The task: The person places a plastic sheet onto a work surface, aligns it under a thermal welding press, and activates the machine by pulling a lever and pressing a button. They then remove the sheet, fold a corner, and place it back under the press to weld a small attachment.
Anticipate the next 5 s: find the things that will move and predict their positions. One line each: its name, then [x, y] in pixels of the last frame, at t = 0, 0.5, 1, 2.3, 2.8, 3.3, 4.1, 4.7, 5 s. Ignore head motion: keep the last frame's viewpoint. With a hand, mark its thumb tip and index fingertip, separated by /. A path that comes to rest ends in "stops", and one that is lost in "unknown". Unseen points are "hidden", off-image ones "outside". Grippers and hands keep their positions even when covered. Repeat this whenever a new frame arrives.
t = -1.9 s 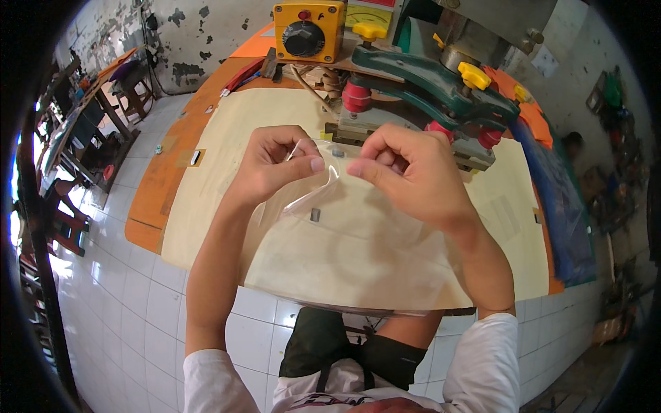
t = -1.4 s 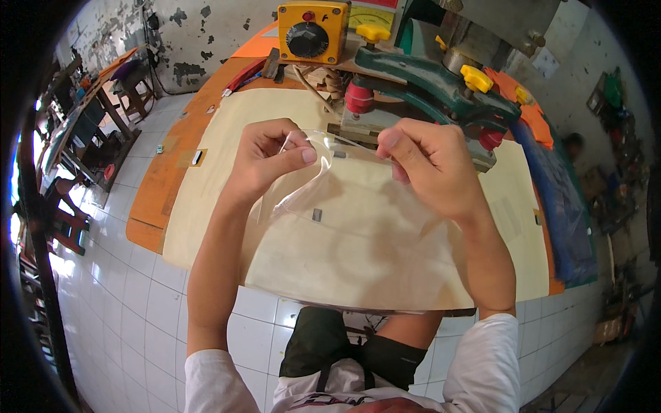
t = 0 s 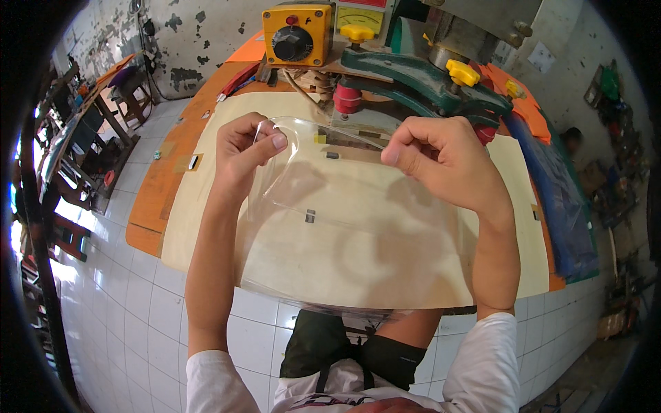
clear plastic sheet: [349, 217] [349, 217] [350, 217] [351, 213] [348, 215] [349, 212] [356, 207] stops
left hand: [278, 142]/[273, 138] [279, 141]/[272, 137] [281, 138]/[270, 141] [269, 129]/[263, 134] [273, 132]/[267, 137] [264, 131]/[259, 134] [245, 124]/[242, 130] [229, 116]/[229, 119] [227, 114]/[226, 119]
right hand: [392, 147]/[399, 155] [396, 134]/[402, 147] [397, 152]/[406, 156] [417, 138]/[426, 154] [409, 156]/[418, 159] [415, 160]/[424, 161] [423, 123]/[427, 151] [447, 113]/[445, 151] [464, 102]/[455, 142]

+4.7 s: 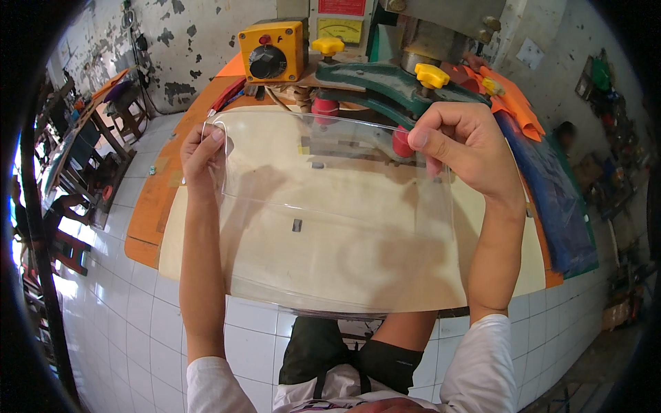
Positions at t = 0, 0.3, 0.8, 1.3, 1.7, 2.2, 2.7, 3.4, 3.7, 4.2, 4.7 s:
clear plastic sheet: [335, 213] [339, 212] [336, 209] [353, 220] [357, 234] [389, 309] [356, 264] [364, 247] [363, 256] [354, 252] [358, 251]
left hand: [216, 133]/[217, 136] [214, 131]/[214, 136] [224, 126]/[222, 133] [254, 102]/[225, 117] [264, 77]/[245, 85] [164, 196]/[151, 191] [184, 197]/[172, 194] [191, 173]/[189, 156] [286, 240]/[285, 206] [253, 201]/[248, 176] [409, 247]/[410, 219]
right hand: [412, 118]/[416, 154] [430, 105]/[426, 145] [427, 114]/[434, 132] [479, 106]/[493, 124] [508, 100]/[521, 124] [599, 208]/[596, 214] [550, 193]/[558, 205] [475, 187]/[483, 195] [460, 200]/[472, 209] [511, 226]/[515, 223] [522, 216]/[529, 214]

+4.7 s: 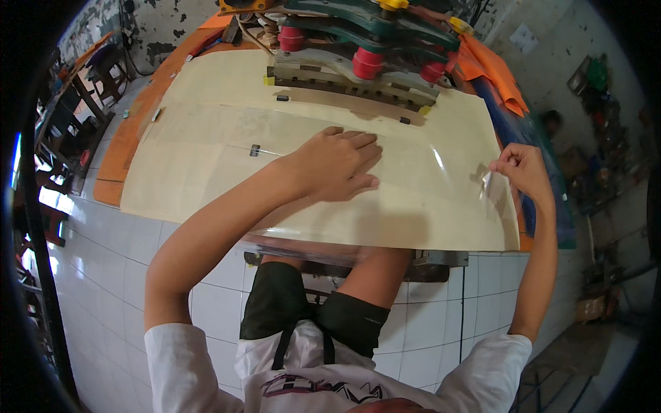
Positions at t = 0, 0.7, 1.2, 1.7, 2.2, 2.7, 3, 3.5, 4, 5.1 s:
clear plastic sheet: [315, 186] [328, 184] [327, 191] [325, 190] [326, 193] [328, 191] [328, 192] stops
left hand: [368, 181]/[371, 153] [384, 154]/[384, 125] [385, 151]/[384, 124] [387, 148]/[387, 123] [384, 150]/[384, 139] [394, 176]/[407, 151] [391, 176]/[401, 151] [392, 173]/[400, 149] [391, 170]/[399, 143] [387, 166]/[395, 135]
right hand: [493, 166]/[501, 165] [507, 173]/[509, 168] [421, 270]/[423, 261] [411, 270]/[413, 261] [427, 274]/[414, 260] [408, 269]/[403, 272] [409, 270]/[406, 277] [412, 275]/[409, 284] [412, 274]/[409, 282] [417, 266]/[400, 265]

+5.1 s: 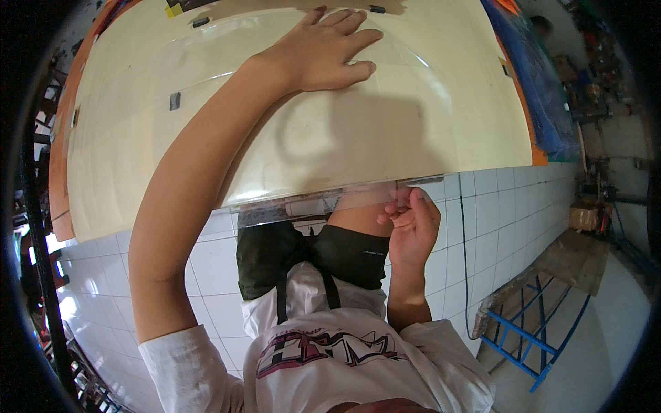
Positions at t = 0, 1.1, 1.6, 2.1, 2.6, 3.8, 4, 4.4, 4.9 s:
clear plastic sheet: [294, 119] [275, 111] [284, 114] [283, 108] [289, 104] [271, 110] [273, 105] [265, 109] [270, 111]
left hand: [363, 67]/[367, 28] [367, 67]/[373, 29] [375, 59]/[374, 27] [351, 55]/[349, 47] [359, 64]/[356, 54] [361, 129]/[354, 97] [354, 144]/[348, 120] [278, 154]/[261, 106] [224, 164]/[210, 123]
right hand: [420, 193]/[398, 191] [448, 184]/[444, 167] [469, 164]/[465, 139] [427, 39]/[430, 32] [478, 63]/[495, 68] [283, 62]/[266, 38] [271, 66]/[259, 36] [266, 75]/[251, 45] [254, 67]/[237, 50]

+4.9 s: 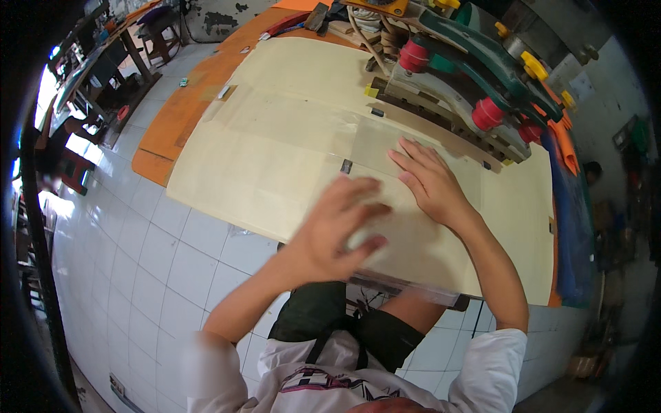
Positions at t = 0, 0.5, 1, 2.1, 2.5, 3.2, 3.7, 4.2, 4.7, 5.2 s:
clear plastic sheet: [398, 212] [395, 211] [395, 213] [375, 214] [378, 216] [376, 214] [374, 215] stops
left hand: [370, 236]/[378, 205] [237, 98]/[224, 80] [247, 69]/[249, 66] [275, 255]/[270, 252] [278, 255]/[275, 250] [279, 258]/[277, 261] [278, 258]/[277, 262] [286, 259]/[280, 262] [285, 264]/[272, 262] [271, 262]/[272, 263]
right hand: [403, 175]/[394, 152] [375, 137]/[363, 125] [375, 133]/[354, 114] [368, 128]/[351, 113] [370, 129]/[352, 115] [372, 127]/[352, 110] [372, 128]/[346, 113] [373, 127]/[346, 111] [374, 129]/[343, 110] [375, 131]/[339, 121]

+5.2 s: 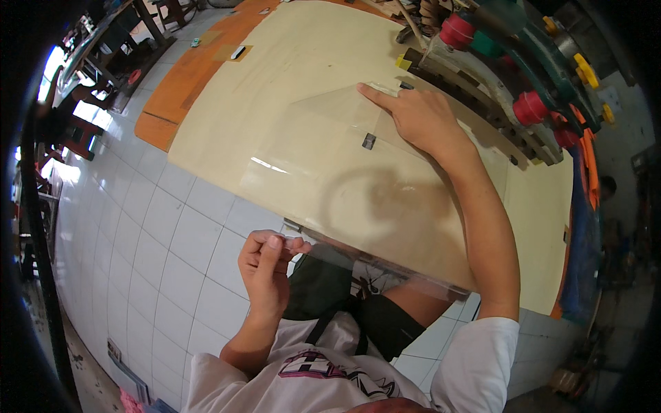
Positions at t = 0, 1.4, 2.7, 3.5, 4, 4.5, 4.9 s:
clear plastic sheet: [390, 198] [385, 202] [400, 193] [400, 188] [395, 182] [419, 192] [417, 185]
left hand: [277, 238]/[278, 239] [289, 231]/[314, 241] [267, 215]/[296, 230] [241, 61]/[223, 48] [266, 52]/[256, 36] outside [398, 95]/[410, 67]
right hand: [403, 105]/[364, 90] [404, 102]/[368, 83] [400, 102]/[380, 74] [399, 112]/[396, 101] [397, 135]/[395, 124] [404, 129]/[409, 131] [417, 153]/[412, 137]

